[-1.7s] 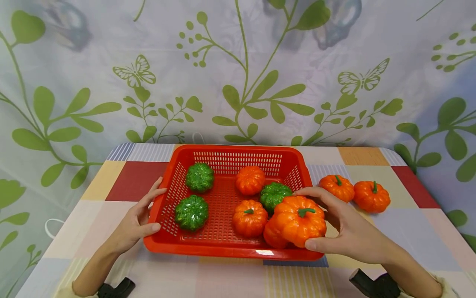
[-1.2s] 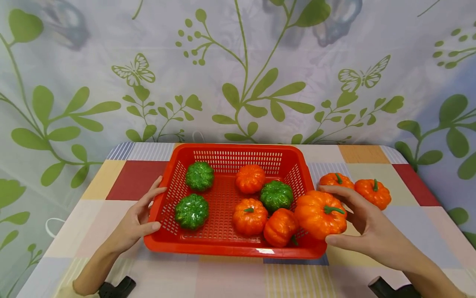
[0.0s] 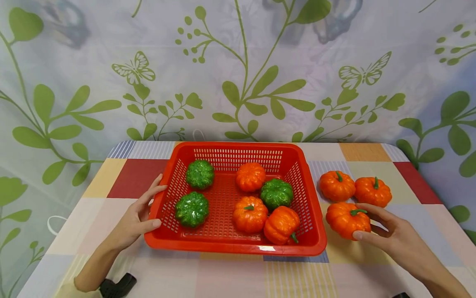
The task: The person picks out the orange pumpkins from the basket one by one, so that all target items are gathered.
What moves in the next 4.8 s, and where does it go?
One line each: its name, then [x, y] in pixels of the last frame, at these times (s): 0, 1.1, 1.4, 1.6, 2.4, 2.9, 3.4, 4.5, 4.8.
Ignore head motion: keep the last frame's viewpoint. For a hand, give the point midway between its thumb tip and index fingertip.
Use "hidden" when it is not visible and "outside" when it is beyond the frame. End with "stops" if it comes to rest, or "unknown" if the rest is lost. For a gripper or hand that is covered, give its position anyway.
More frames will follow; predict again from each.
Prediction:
right hand: [360, 219] [360, 216] [362, 217] [361, 218] [361, 217] [366, 217] [368, 215] [293, 213] [282, 210]

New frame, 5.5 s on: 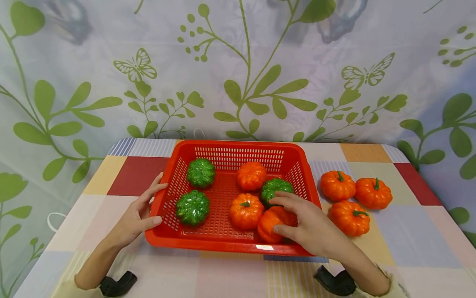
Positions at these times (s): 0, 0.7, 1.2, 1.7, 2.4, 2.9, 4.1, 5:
orange pumpkin: [275, 225] [273, 226] [272, 225] [267, 218] [269, 208] [275, 200] [290, 195] [315, 212]
right hand: [273, 215] [269, 220] [268, 219] [269, 213] [278, 208] [284, 194] [301, 192] [325, 209]

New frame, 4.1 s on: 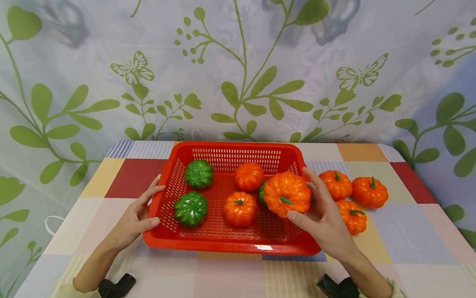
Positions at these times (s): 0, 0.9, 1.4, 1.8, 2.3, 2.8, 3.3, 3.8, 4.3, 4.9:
orange pumpkin: [287, 195] [313, 211] [332, 229] [355, 240] [391, 232] [407, 224] [390, 226] [389, 225] stops
right hand: [298, 191] [321, 208] [338, 228] [364, 238] [398, 232] [417, 219] [400, 222] [397, 221] [394, 220] [391, 219]

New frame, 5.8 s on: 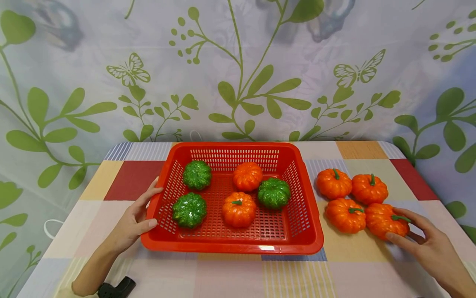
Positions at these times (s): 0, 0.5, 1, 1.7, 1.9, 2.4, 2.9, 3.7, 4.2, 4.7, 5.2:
right hand: [392, 220] [402, 220] [391, 211] [373, 215] [367, 213] [320, 205] [266, 212] [242, 209] [237, 212] stops

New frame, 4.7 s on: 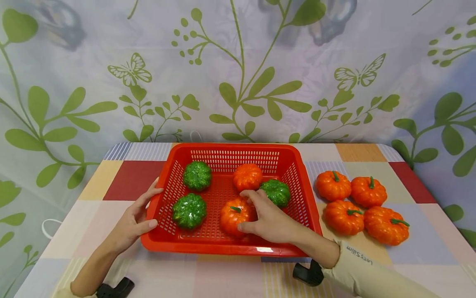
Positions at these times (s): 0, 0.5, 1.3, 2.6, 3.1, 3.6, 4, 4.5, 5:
orange pumpkin: [237, 217] [237, 218] [234, 224] [235, 215] [239, 216] [243, 214] [254, 215] [285, 228] [318, 245]
right hand: [241, 212] [239, 212] [238, 216] [237, 209] [239, 209] [245, 208] [258, 210] [291, 224] [324, 237]

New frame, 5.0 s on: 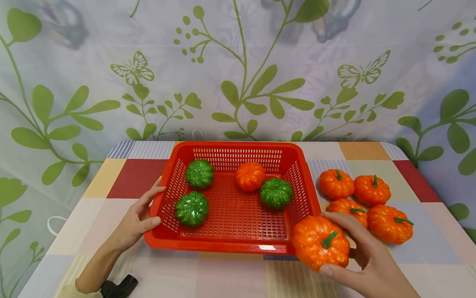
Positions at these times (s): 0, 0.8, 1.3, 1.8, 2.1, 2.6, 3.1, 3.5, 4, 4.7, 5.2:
orange pumpkin: [321, 244] [356, 258] [369, 263] [371, 260] [368, 258] [366, 256] [367, 256] [368, 257] [364, 260] stops

